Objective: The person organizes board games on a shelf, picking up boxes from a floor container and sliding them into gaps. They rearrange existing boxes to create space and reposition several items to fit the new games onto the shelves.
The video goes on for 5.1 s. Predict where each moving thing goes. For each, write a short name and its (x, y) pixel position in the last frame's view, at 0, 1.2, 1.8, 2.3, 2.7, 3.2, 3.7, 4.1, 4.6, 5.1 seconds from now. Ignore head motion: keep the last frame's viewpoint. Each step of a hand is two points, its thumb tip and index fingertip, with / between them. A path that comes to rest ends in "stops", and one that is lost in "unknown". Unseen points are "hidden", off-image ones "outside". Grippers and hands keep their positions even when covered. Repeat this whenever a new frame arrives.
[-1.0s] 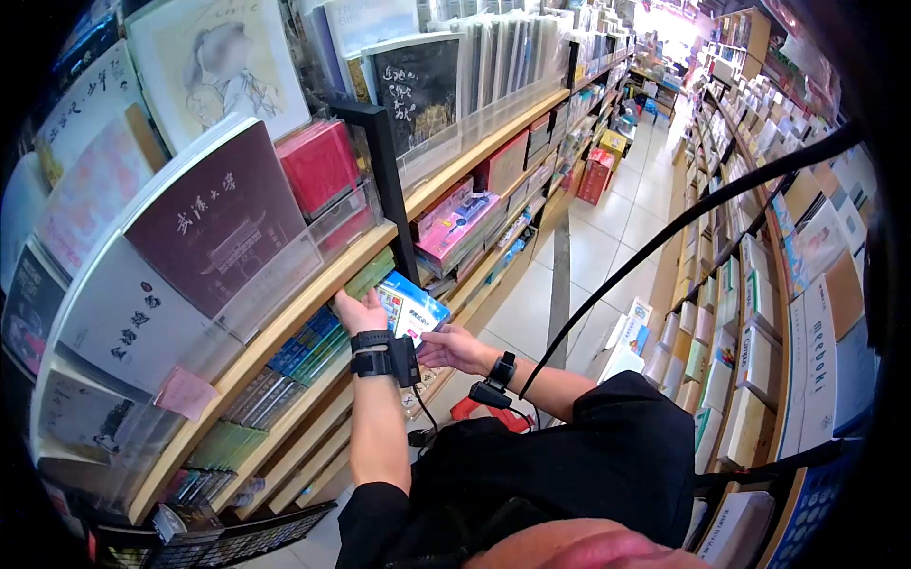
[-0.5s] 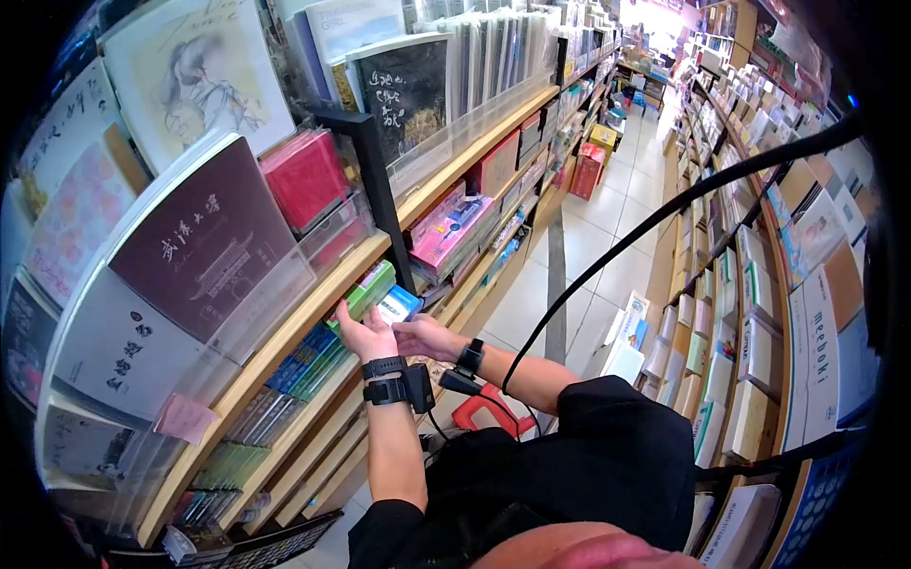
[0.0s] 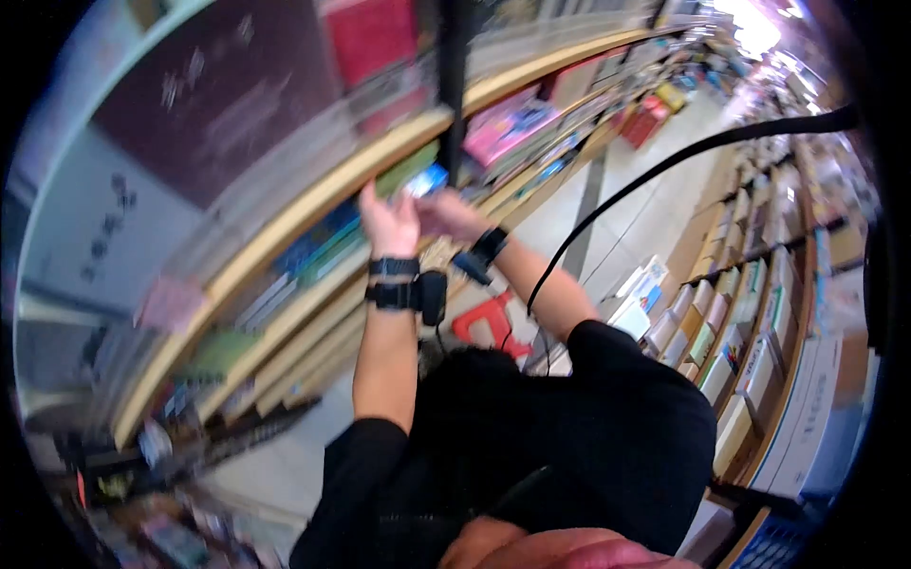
blue and white game box: (424, 182) (401, 195) stops
left hand: (373, 178)/(379, 174) (376, 225)/(368, 232) (373, 220)/(367, 230) (368, 225)/(356, 227) (371, 223)/(360, 219) (368, 221)/(359, 219) (365, 218)/(359, 222) (366, 218)/(361, 221) (364, 213)/(352, 213) (361, 208)/(356, 213)
right hand: (410, 194)/(401, 205) (431, 176)/(444, 175) (431, 176)/(436, 178) (427, 169)/(430, 165) (421, 169)/(422, 169) (423, 170)/(420, 171) (419, 170)/(421, 174) (424, 173)/(422, 173) (424, 163)/(425, 157) (422, 158)/(423, 159)

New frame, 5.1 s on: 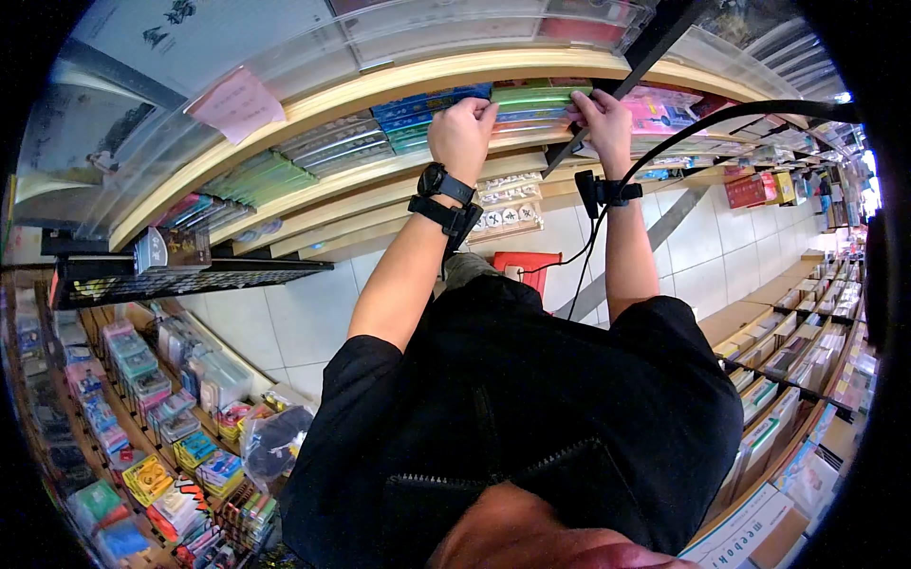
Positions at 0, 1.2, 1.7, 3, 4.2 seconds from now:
left hand: (497, 101)/(487, 104) (496, 105)/(487, 105) (439, 170)/(437, 170) (405, 192)/(367, 162) (341, 266)/(313, 247)
right hand: (576, 91)/(575, 92) (578, 98)/(577, 93) (551, 136)/(564, 120) (446, 164)/(453, 163) (458, 149)/(451, 138)

